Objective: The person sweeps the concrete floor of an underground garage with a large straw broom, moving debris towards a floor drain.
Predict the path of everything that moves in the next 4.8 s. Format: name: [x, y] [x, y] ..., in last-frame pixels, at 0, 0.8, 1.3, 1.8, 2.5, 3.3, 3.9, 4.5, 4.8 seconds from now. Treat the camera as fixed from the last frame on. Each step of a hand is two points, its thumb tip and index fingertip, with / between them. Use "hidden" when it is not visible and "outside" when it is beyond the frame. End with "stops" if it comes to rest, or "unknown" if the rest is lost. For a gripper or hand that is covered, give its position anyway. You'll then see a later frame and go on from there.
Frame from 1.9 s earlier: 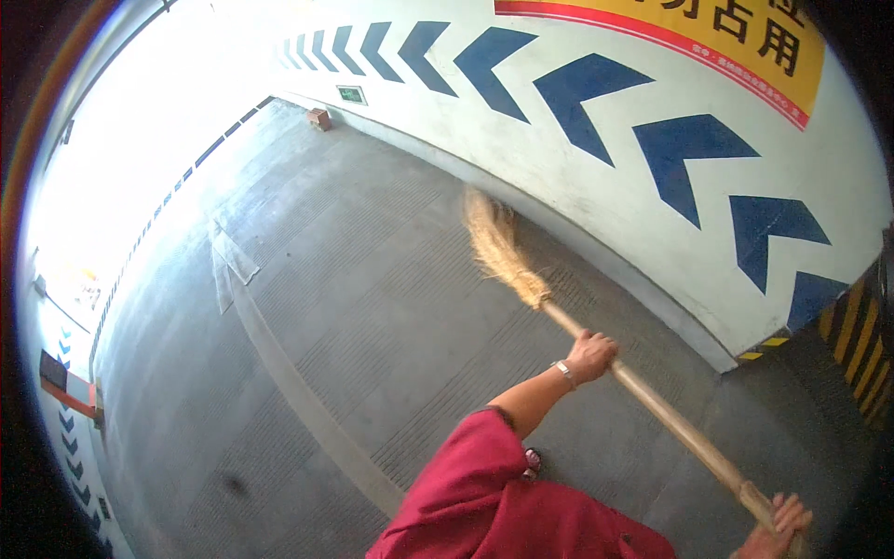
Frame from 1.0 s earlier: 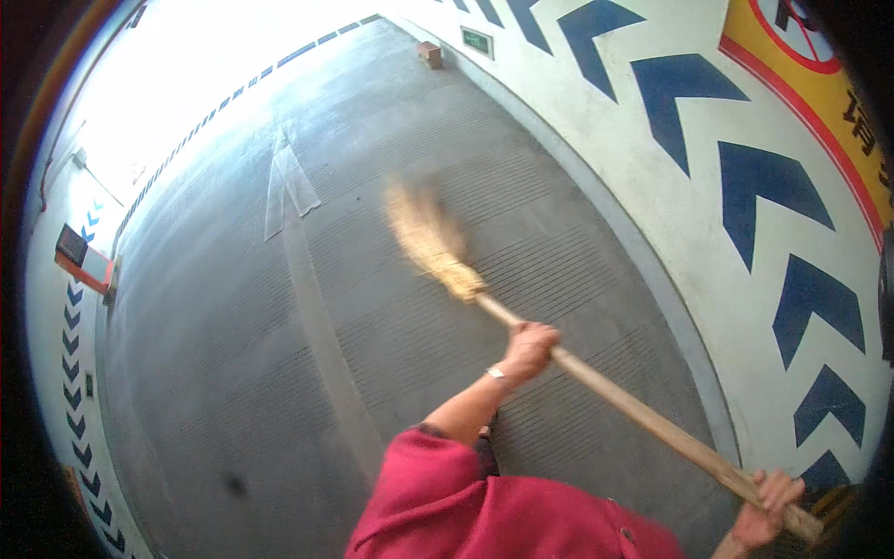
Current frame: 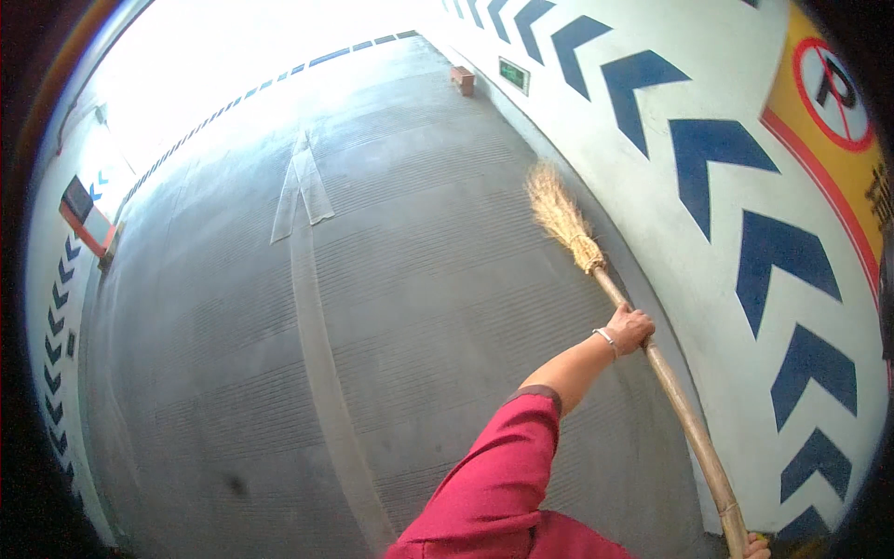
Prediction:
large straw broom with bamboo handle: [615, 293] [423, 229] [570, 143] [416, 162] [479, 90] [379, 85] [409, 59] [410, 49] [419, 43]
left hand: [637, 339]/[640, 337] [475, 280]/[479, 274] [589, 203]/[594, 200] [435, 232]/[435, 230] [513, 125]/[515, 123] [416, 111]/[416, 105] [435, 88]/[437, 85] [429, 65]/[431, 64] [434, 53]/[436, 52]
right hand: [760, 554]/outside [780, 386]/[771, 392] [781, 229]/[779, 241] [655, 168]/[653, 182] [604, 74]/[606, 86] [546, 28]/[552, 41] outside/[509, 5] [490, 5]/[490, 11] [473, 16]/[480, 12]

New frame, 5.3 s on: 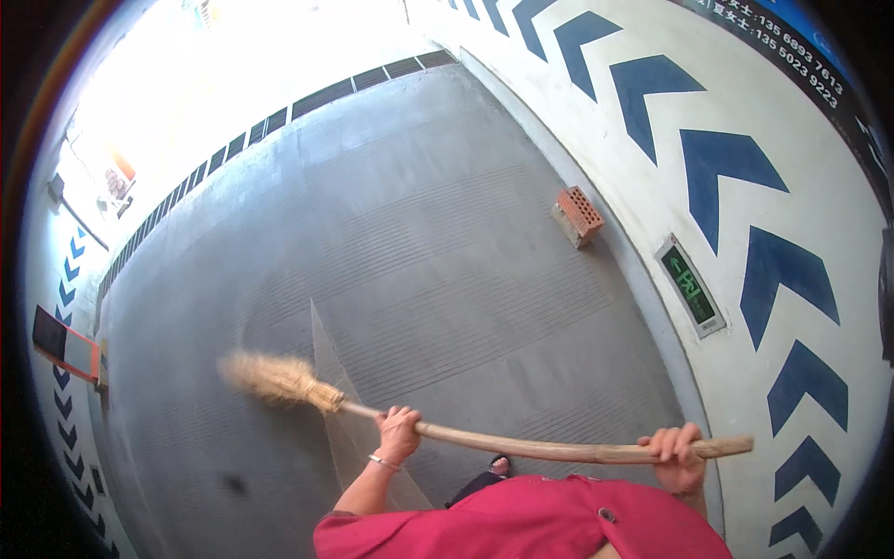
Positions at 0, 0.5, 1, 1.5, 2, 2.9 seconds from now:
large straw broom with bamboo handle: [372, 414] [534, 237] [512, 171] [432, 151] [500, 95] [484, 59]
left hand: [421, 425]/[423, 422] [582, 288]/[586, 282] [553, 224]/[555, 220] [470, 204]/[471, 199] [538, 126]/[541, 125] [516, 82]/[518, 79]
right hand: [695, 451]/[690, 453] [835, 440]/[821, 451] [804, 258]/[793, 263] [714, 192]/[709, 212] [646, 92]/[653, 96] [642, 38]/[640, 47]

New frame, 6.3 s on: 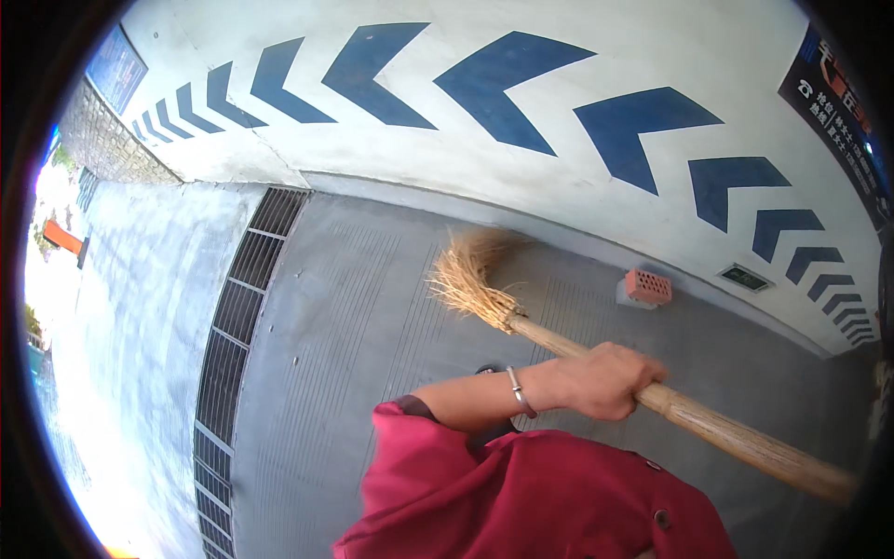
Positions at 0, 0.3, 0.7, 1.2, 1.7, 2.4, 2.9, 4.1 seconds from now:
large straw broom with bamboo handle: [556, 342] [463, 284] [451, 324] [459, 321] [432, 252] [430, 351] [428, 428] [470, 513]
left hand: [630, 396]/[644, 385] [516, 315]/[532, 305] [509, 354]/[512, 348] [517, 348]/[521, 344] [492, 274]/[495, 269] [507, 359]/[507, 354] [490, 413]/[488, 408] [520, 485]/[519, 485]

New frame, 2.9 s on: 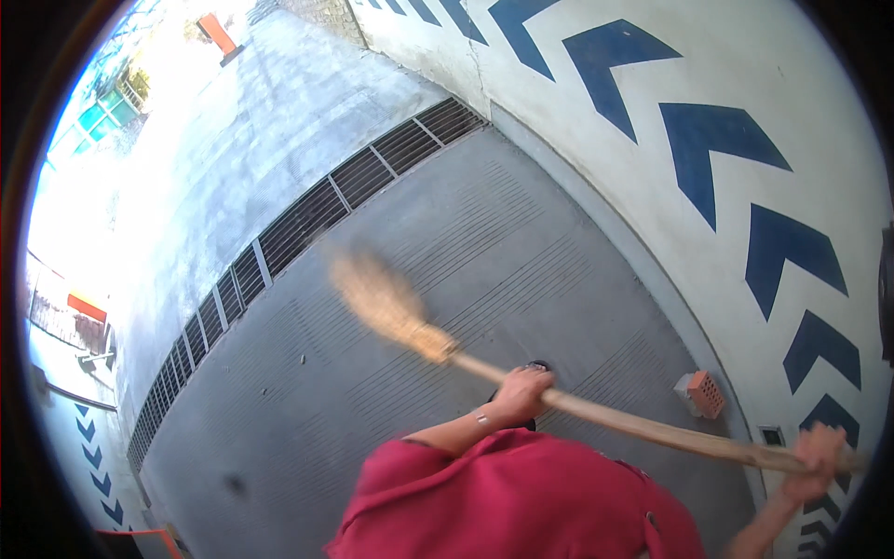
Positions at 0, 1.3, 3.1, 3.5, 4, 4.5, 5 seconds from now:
large straw broom with bamboo handle: [492, 373] [464, 473] [333, 372] [239, 411] [252, 293] [204, 238] [184, 204]
left hand: [540, 397]/[542, 391] [515, 477]/[515, 476] [368, 383]/[363, 380] [292, 410]/[290, 406] [172, 279]/[174, 269] [101, 254]/[97, 247] [109, 209]/[106, 203]
right hand: [807, 448]/[805, 451] [806, 528]/[798, 528] unknown

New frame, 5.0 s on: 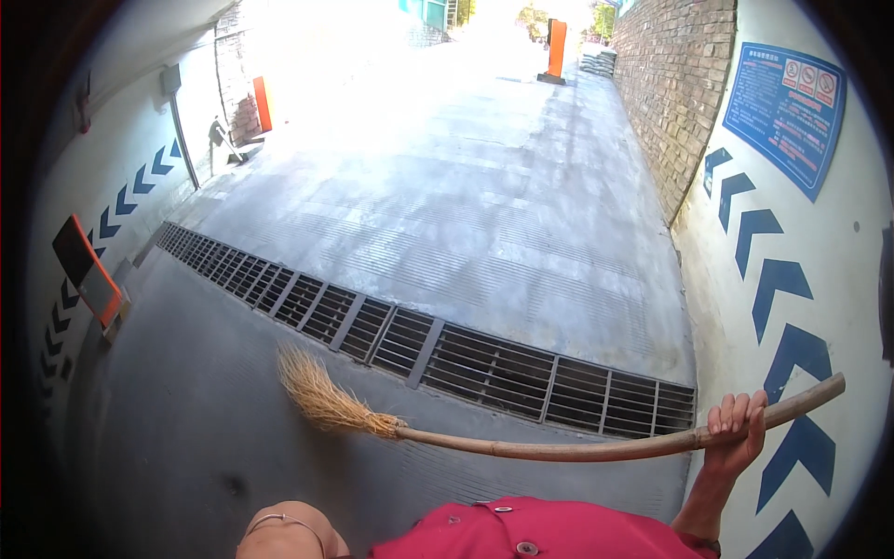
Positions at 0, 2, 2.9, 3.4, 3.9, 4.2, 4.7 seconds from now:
large straw broom with bamboo handle: [482, 446] outside [193, 476] [265, 411] [200, 411] [223, 501] [190, 461]
left hand: [354, 504]/[352, 491] [399, 514]/[387, 513] [226, 436]/[222, 438] [275, 368]/[271, 365] [215, 377]/[207, 377] [254, 479]/[249, 480] [201, 434]/[200, 428]
right hand: [764, 409]/[751, 420] [505, 250]/[483, 255] [229, 215]/[224, 200] unknown

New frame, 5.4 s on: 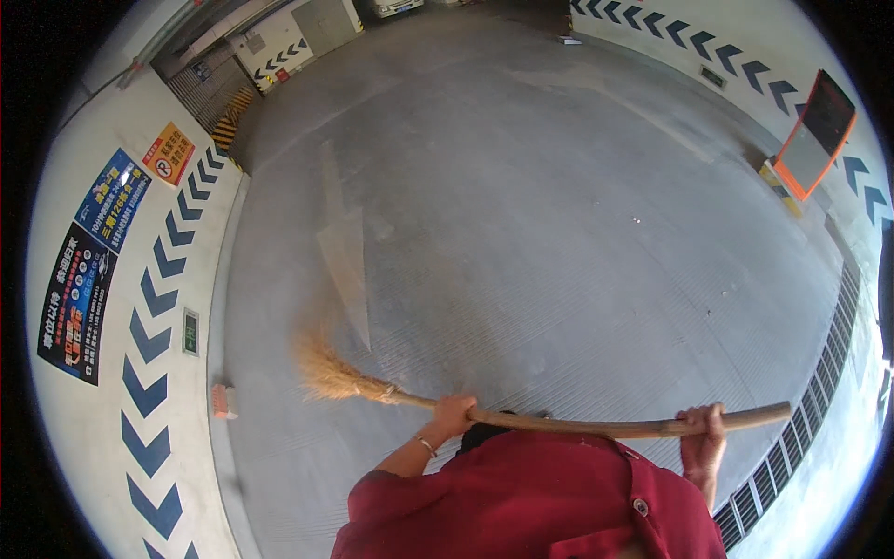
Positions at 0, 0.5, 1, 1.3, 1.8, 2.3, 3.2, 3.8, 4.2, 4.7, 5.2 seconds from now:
large straw broom with bamboo handle: [429, 404] [580, 296] [563, 214] [443, 212] [485, 185] [524, 115] [470, 129] [518, 75] [444, 96] [482, 91] [481, 64]
left hand: [476, 417]/[472, 411] [606, 329]/[609, 325] [594, 235]/[596, 229] [469, 250]/[469, 247] [519, 216]/[522, 216] [560, 140]/[558, 138] [499, 162]/[495, 164] [544, 96]/[544, 93] [455, 130]/[454, 131] [504, 110]/[505, 111] [502, 75]/[501, 74]
right hand: [720, 412]/[716, 414] [814, 377]/[812, 382] unknown

